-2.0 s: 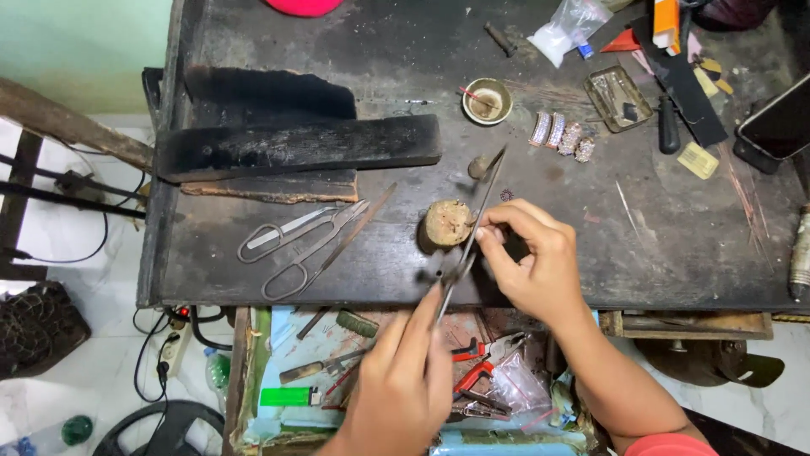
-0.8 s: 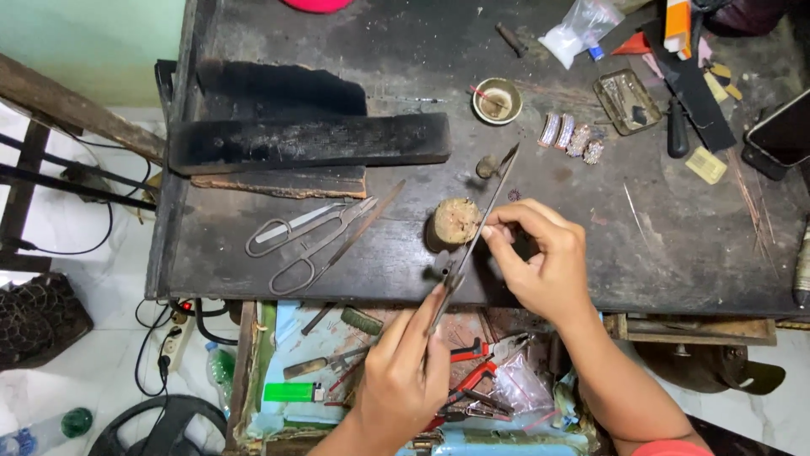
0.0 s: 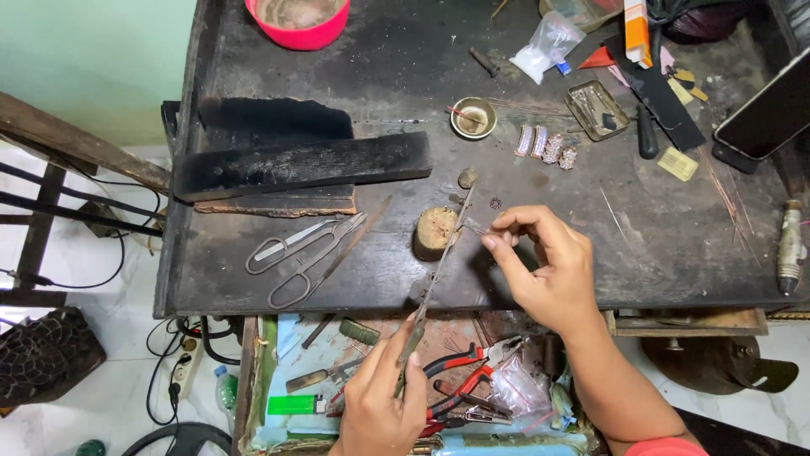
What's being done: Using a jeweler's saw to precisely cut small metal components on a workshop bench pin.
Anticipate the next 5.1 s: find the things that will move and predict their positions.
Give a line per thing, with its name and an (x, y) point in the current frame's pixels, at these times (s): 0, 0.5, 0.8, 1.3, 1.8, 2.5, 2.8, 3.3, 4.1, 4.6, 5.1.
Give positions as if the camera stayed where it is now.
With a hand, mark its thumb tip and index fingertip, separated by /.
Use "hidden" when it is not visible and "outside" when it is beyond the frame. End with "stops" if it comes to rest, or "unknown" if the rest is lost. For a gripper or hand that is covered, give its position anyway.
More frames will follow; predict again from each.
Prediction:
jeweler's saw with olive handle: (428, 296) (427, 293) (425, 297) (352, 415) (317, 379) (332, 362) stops
round cut-glass dish: hidden hidden hidden hidden hidden (455, 323) (471, 325) (476, 330) (467, 331) (473, 342) (480, 343)
left hand: (414, 357)/(413, 318) (413, 359)/(410, 320) (415, 359)/(412, 318) (327, 447)/(347, 415) (306, 409)/(313, 380) (441, 338)/(420, 323) (448, 332)/(453, 341) (455, 337)/(458, 322) (452, 338)/(455, 321) (448, 347)/(454, 331) (447, 348)/(459, 326)
right hand: (490, 237)/(500, 227) (460, 269)/(461, 256) (456, 244)/(456, 245) (513, 260)/(508, 259) (517, 281)/(517, 278) (465, 345)/(456, 339) (505, 313)/(508, 286) (497, 270)/(485, 248) (479, 327)/(475, 307) (508, 328)/(517, 310) (469, 386)/(487, 307)

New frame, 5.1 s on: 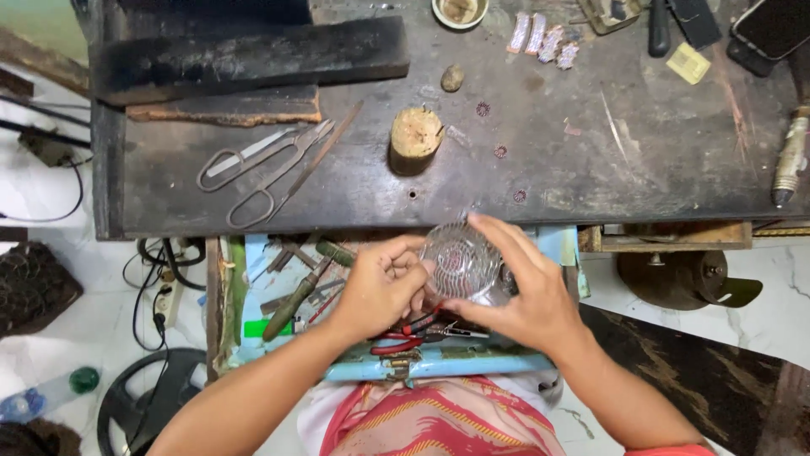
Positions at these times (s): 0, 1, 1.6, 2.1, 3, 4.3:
jeweler's saw with olive handle: (306, 286) (306, 286) (306, 286) (301, 298) (426, 199) (415, 194)
round cut-glass dish: (461, 261) (571, 148) stops
small metal jewelry strip: (458, 136) (458, 136) (458, 136) (451, 129) (449, 127) (445, 123)
left hand: (427, 268)/(440, 246) (400, 277)/(391, 279) (325, 299)/(297, 285) (290, 333)/(291, 311) (392, 265)/(394, 215) (392, 269)/(391, 208)
right hand: (448, 304)/(469, 221) (440, 276)/(442, 261) (466, 187)/(465, 188) (449, 122)/(448, 124) (444, 121)/(451, 130) (442, 120)/(439, 125)

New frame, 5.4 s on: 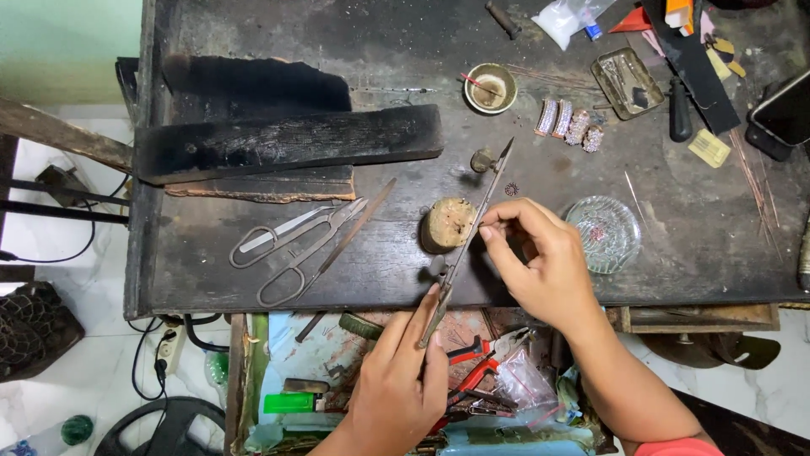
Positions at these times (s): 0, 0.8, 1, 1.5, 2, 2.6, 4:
jeweler's saw with olive handle: (453, 272) (460, 268) (461, 266) (456, 285) (442, 307) (459, 278) (439, 312)
left hand: (436, 340)/(435, 289) (437, 336)/(442, 285) (438, 337)/(441, 284) (434, 351)/(435, 299) (422, 372)/(428, 323) (435, 344)/(436, 290) (430, 377)/(426, 323)

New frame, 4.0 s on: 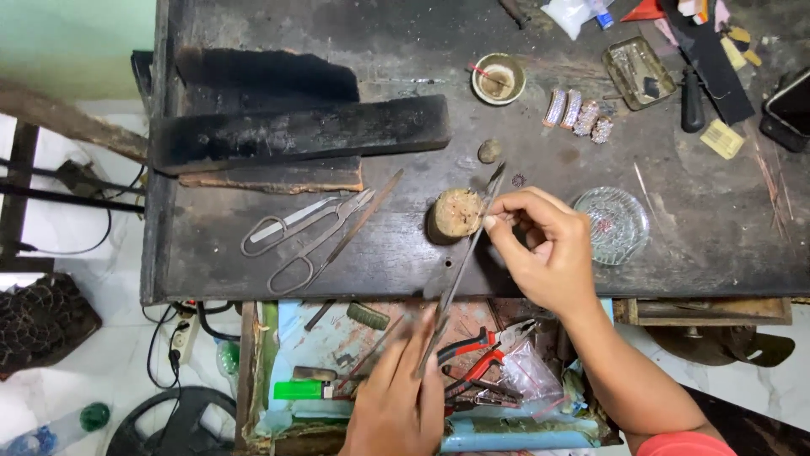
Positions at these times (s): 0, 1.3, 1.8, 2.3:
jeweler's saw with olive handle: (445, 301) (478, 251) (455, 286) (461, 263)
left hand: (436, 365)/(432, 312) (457, 326)/(452, 270) (438, 356)/(440, 302) (450, 329)/(445, 280)

